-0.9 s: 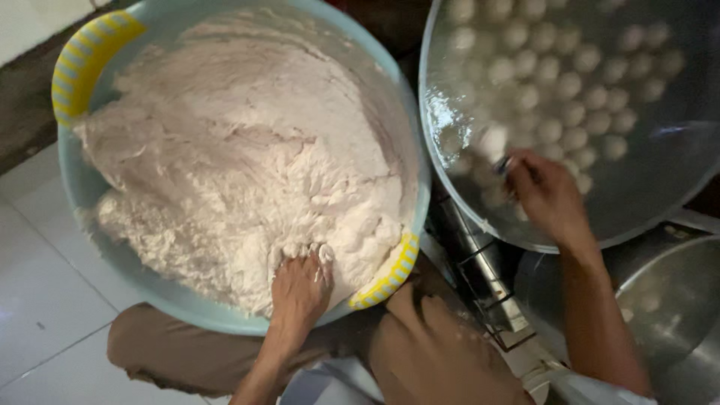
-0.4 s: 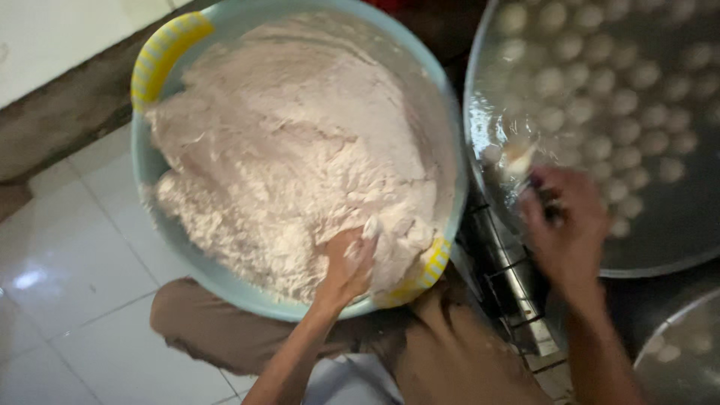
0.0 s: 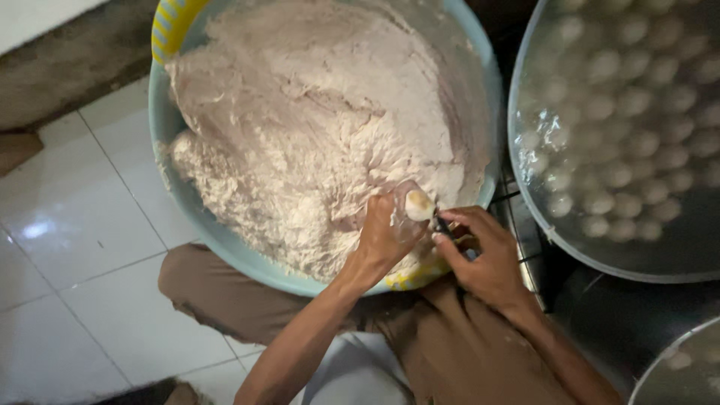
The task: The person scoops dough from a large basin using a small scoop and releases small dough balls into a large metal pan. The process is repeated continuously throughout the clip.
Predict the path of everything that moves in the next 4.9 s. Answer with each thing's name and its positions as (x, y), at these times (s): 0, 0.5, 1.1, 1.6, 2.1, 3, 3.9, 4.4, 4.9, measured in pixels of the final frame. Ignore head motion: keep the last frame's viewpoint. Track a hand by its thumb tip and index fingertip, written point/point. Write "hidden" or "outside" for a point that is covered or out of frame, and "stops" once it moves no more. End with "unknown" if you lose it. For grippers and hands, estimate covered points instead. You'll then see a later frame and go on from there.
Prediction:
small spoon with black handle: (440, 224) (454, 251) (592, 134) (497, 197) (447, 222) (499, 211) (470, 213) (459, 250) (553, 195)
small pale dough ball: (415, 206) (423, 219) (581, 100) hidden hidden hidden hidden hidden hidden
small pale dough ball: hidden hidden hidden hidden (424, 205) (484, 182) hidden hidden hidden
small pale dough ball: hidden hidden hidden hidden hidden hidden (417, 202) (432, 217) (539, 164)
left hand: (428, 210)/(422, 198) (427, 226)/(422, 212) (385, 219)/(373, 223) (392, 207)/(398, 185) (437, 215)/(427, 198) (394, 224)/(390, 206) (428, 213)/(423, 203) (435, 227)/(432, 209) (391, 217)/(387, 201)
right hand: (440, 238)/(442, 214) (450, 243)/(441, 235) (587, 139)/(582, 121) (501, 206)/(507, 180) (448, 233)/(450, 215) (511, 208)/(500, 199) (469, 226)/(478, 202) (455, 247)/(449, 237) (560, 195)/(550, 184)

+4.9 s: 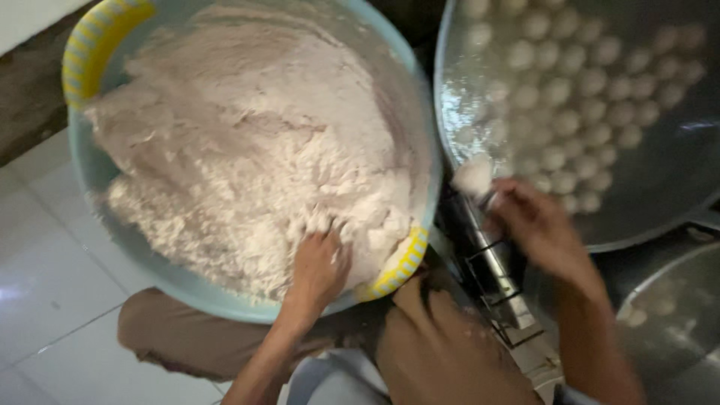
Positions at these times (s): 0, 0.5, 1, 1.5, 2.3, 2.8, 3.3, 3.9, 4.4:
small spoon with black handle: (491, 202) (553, 156) (400, 242) (413, 266) (538, 158) (427, 234) (411, 261) (470, 188) (508, 106)
small pale dough ball: hidden hidden (372, 227) (383, 239) hidden hidden hidden hidden hidden
small pale dough ball: hidden hidden hidden hidden hidden (369, 229) (384, 236) (450, 161) hidden
left hand: (349, 244)/(343, 229) (351, 245)/(344, 235) (389, 235)/(380, 220) (390, 251)/(379, 235) (345, 251)/(335, 237) (382, 236)/(375, 230) (382, 240)/(380, 223) (356, 224)/(346, 203) (259, 109)/(240, 84)
right hand: (496, 202)/(487, 192) (547, 160)/(552, 135) (404, 256)/(403, 233) (409, 261)/(402, 256) (541, 168)/(547, 148) (427, 249)/(430, 223) (412, 262)/(404, 250) (474, 185)/(462, 177) (509, 117)/(513, 95)

